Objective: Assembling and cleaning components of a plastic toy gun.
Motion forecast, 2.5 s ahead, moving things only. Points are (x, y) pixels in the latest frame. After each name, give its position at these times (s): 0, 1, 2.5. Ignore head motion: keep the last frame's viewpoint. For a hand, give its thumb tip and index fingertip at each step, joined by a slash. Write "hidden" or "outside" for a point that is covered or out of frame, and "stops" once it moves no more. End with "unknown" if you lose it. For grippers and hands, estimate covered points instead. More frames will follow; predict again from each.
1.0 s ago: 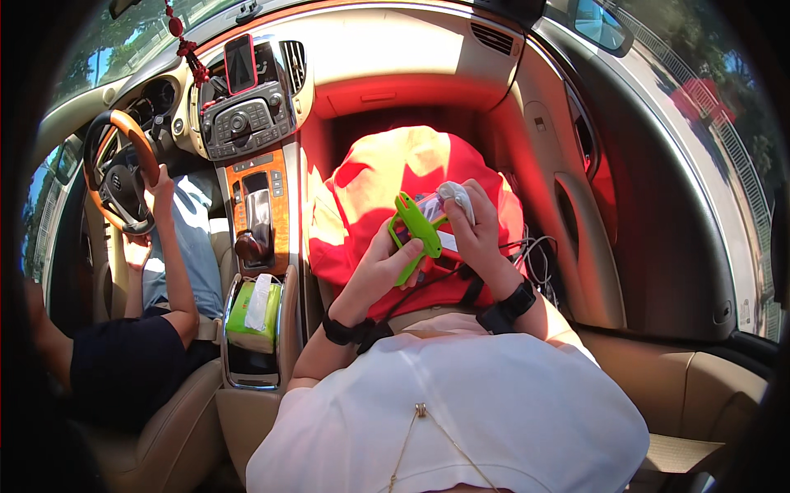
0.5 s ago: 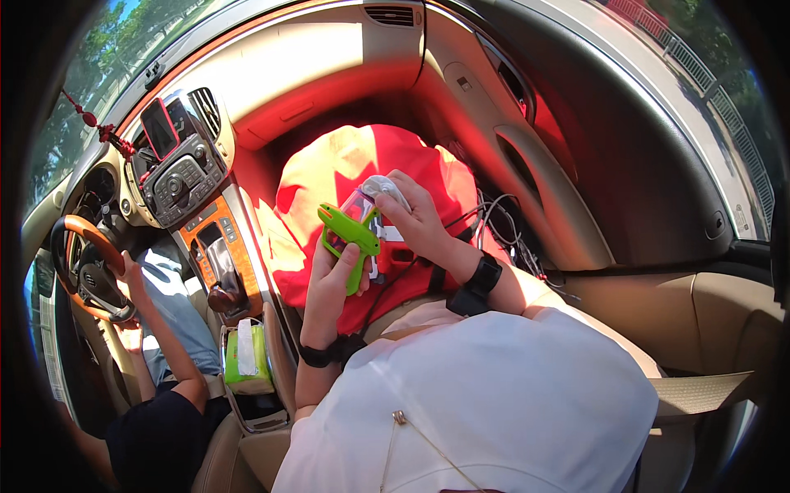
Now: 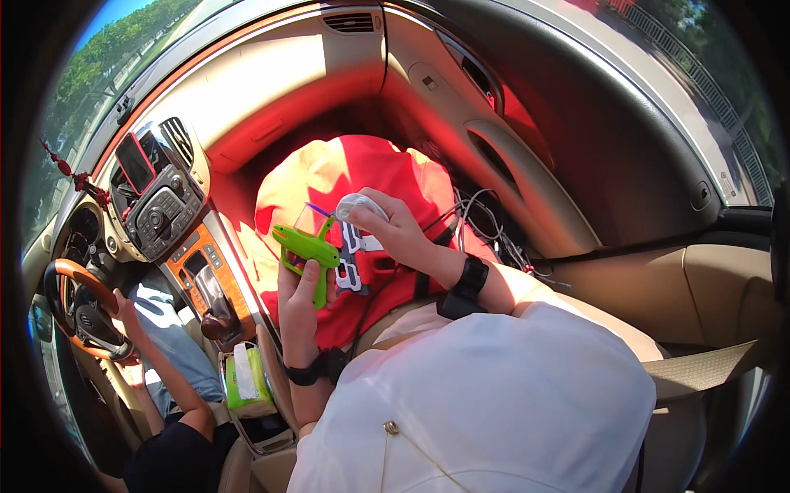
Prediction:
green plastic toy gun: (311, 249) (283, 313) (299, 311)
crumpled white wipe: (357, 207) (282, 300) hidden
left hand: (311, 257)/(316, 248) (314, 330)/(299, 289) (310, 340)/(282, 303)
right hand: (355, 210)/(344, 210) (282, 293)/(270, 277) (307, 262)/(303, 303)

